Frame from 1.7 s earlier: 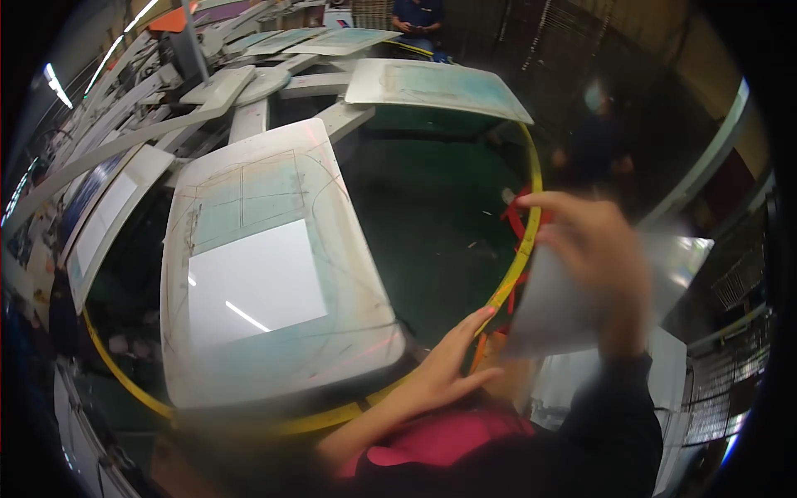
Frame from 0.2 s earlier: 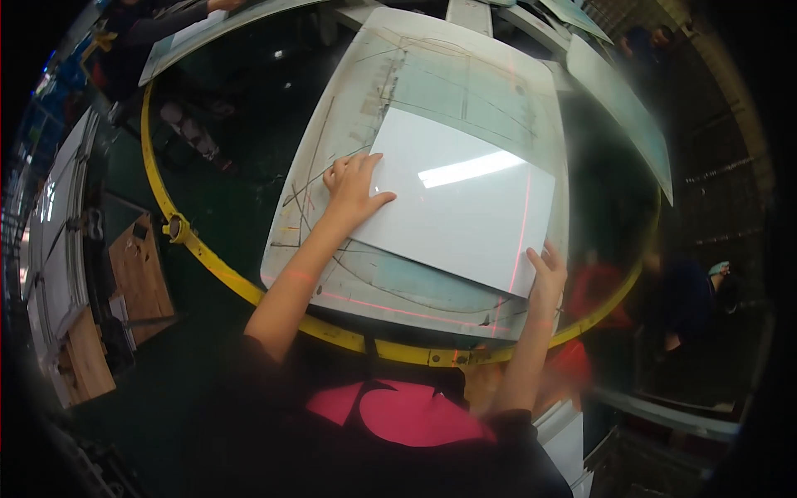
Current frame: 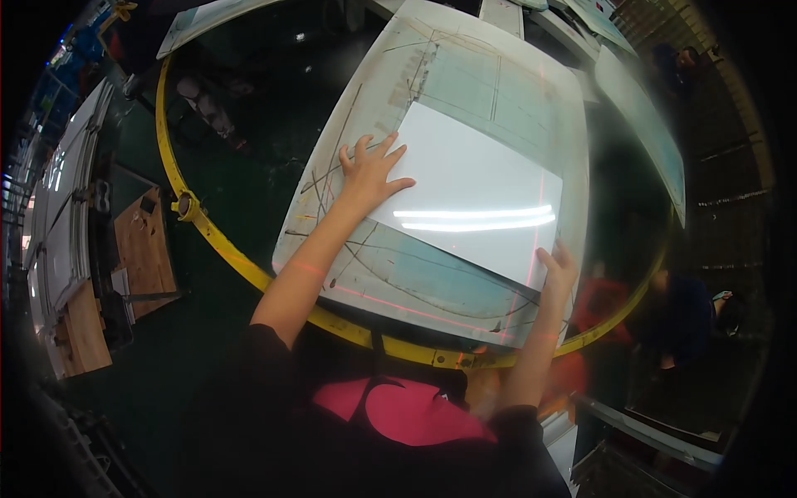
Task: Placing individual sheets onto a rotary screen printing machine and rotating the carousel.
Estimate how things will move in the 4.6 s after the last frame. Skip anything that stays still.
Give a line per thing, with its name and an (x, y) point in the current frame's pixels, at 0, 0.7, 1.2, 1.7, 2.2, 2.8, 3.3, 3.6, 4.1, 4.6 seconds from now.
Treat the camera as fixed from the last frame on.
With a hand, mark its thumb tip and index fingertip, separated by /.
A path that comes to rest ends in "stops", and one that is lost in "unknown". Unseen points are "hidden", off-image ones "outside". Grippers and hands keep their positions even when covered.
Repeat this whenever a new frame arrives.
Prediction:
glossy white sheet: (471, 193) (466, 186) (463, 186) (461, 186) (460, 189) (462, 188) (463, 189) (460, 188) (490, 209) (498, 223)
left hand: (410, 184)/(399, 149) (402, 201)/(399, 150) stops
right hand: (539, 249)/(556, 239) (541, 241)/(552, 239) (541, 241)/(551, 237) (539, 241)/(550, 239) (539, 243)/(549, 240) (539, 243)/(550, 242) (538, 246)/(550, 242) (536, 245)/(549, 236) (543, 266)/(562, 251) (567, 419)/(571, 420)

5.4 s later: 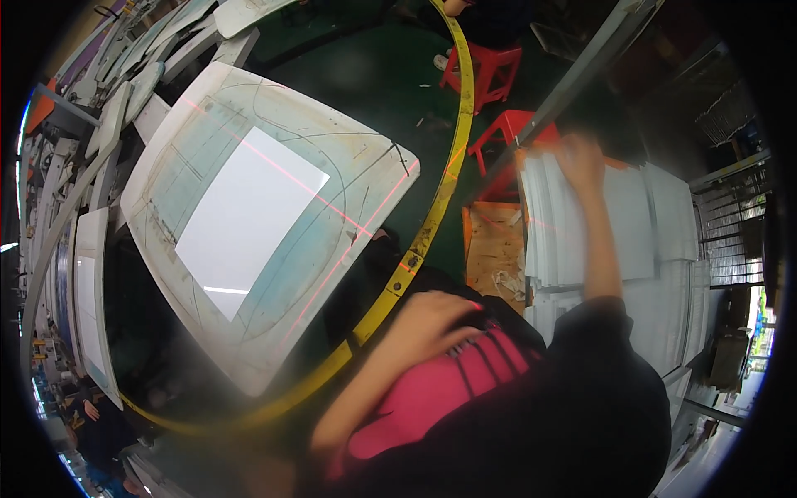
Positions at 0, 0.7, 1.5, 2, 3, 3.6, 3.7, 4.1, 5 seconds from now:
glossy white sheet: hidden (575, 219) (618, 213) (272, 314) (233, 214) (234, 225) (233, 226) (233, 225) (253, 209)
left hand: (468, 335)/(472, 311) (432, 341)/(425, 331) (371, 365)/(358, 334) (344, 316)/(315, 295) (230, 265)/(205, 252) (244, 279)/(218, 259) stops
right hand: (563, 149)/(565, 143) (563, 151)/(565, 143) (576, 68)/(554, 47) (235, 317)/(169, 225) (314, 149)/(329, 119) (314, 150)/(325, 119) stops

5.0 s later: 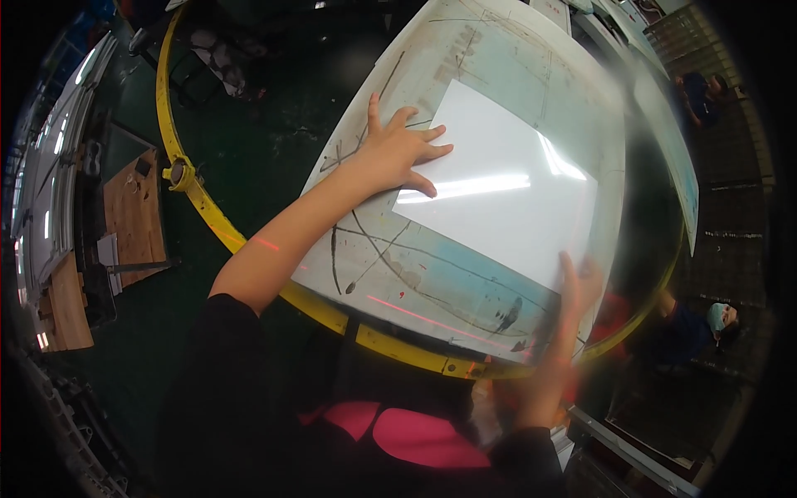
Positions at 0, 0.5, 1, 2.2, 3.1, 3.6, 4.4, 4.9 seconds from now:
glossy white sheet: (501, 182) (503, 183) (517, 194) (545, 237) (545, 237) (545, 237) hidden hidden
glossy white sheet: hidden hidden hidden hidden (525, 490) (524, 494) outside (607, 312)
right hand: (564, 255)/(587, 258) (563, 259)/(585, 262) (551, 258)/(580, 240) (565, 439)/(569, 440) (572, 446)/(575, 445) (580, 453)/(579, 454) outside (626, 394)/(634, 383)

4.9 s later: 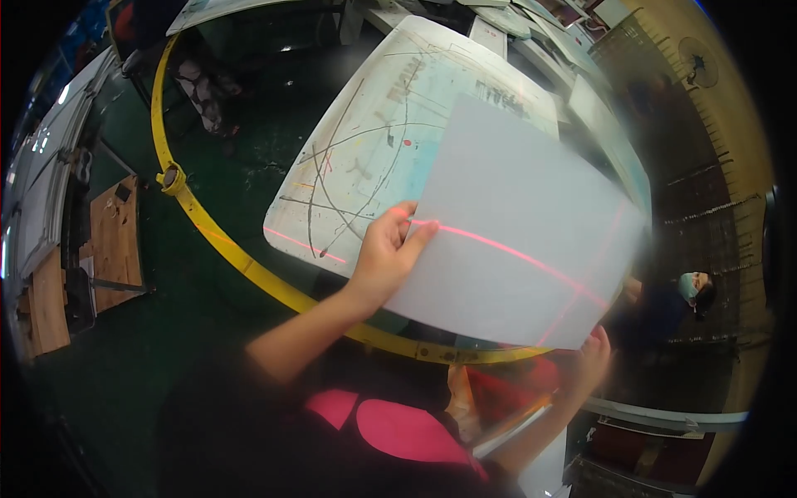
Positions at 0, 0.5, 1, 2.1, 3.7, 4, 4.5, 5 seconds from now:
glossy white sheet: (521, 230) (462, 177) (443, 170) (442, 169) (451, 175) (455, 179) (463, 182) (477, 195)
left hand: (434, 230)/(435, 216) (411, 165)/(404, 120) (391, 189)/(401, 154) (392, 189)/(403, 154) (388, 187)/(401, 151) (386, 185)/(397, 151) (381, 184)/(395, 149) (377, 185)/(395, 154)
right hand: (590, 335)/(598, 327) (531, 250)/(539, 251) (519, 244)/(529, 246) (518, 248)/(531, 249) (513, 243)/(525, 250) (510, 241)/(522, 249) (506, 241)/(519, 249) (513, 257)/(512, 252)

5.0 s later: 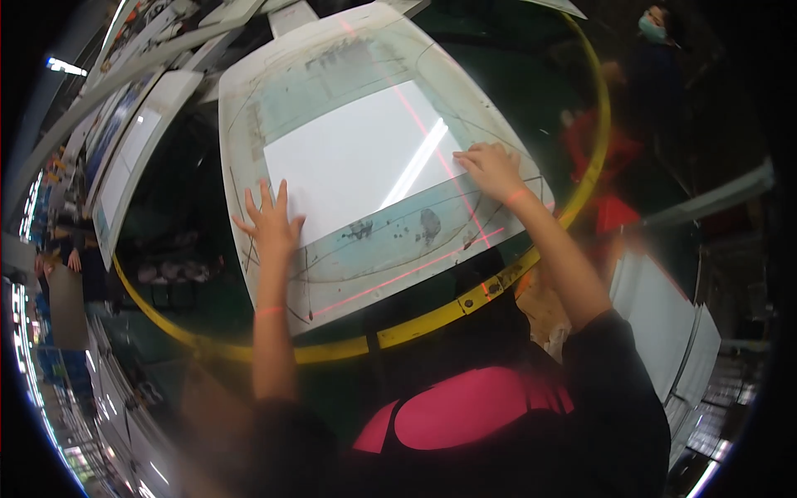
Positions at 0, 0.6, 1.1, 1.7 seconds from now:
glossy white sheet: (364, 162) (431, 187) stops
left hand: (310, 221)/(297, 189) (409, 334)/(419, 332) (453, 350)/(468, 347) (446, 353)/(463, 349)
right hand: (469, 162)/(466, 157) (630, 269)/(644, 253) (638, 261)/(642, 252) (651, 276)/(657, 256)

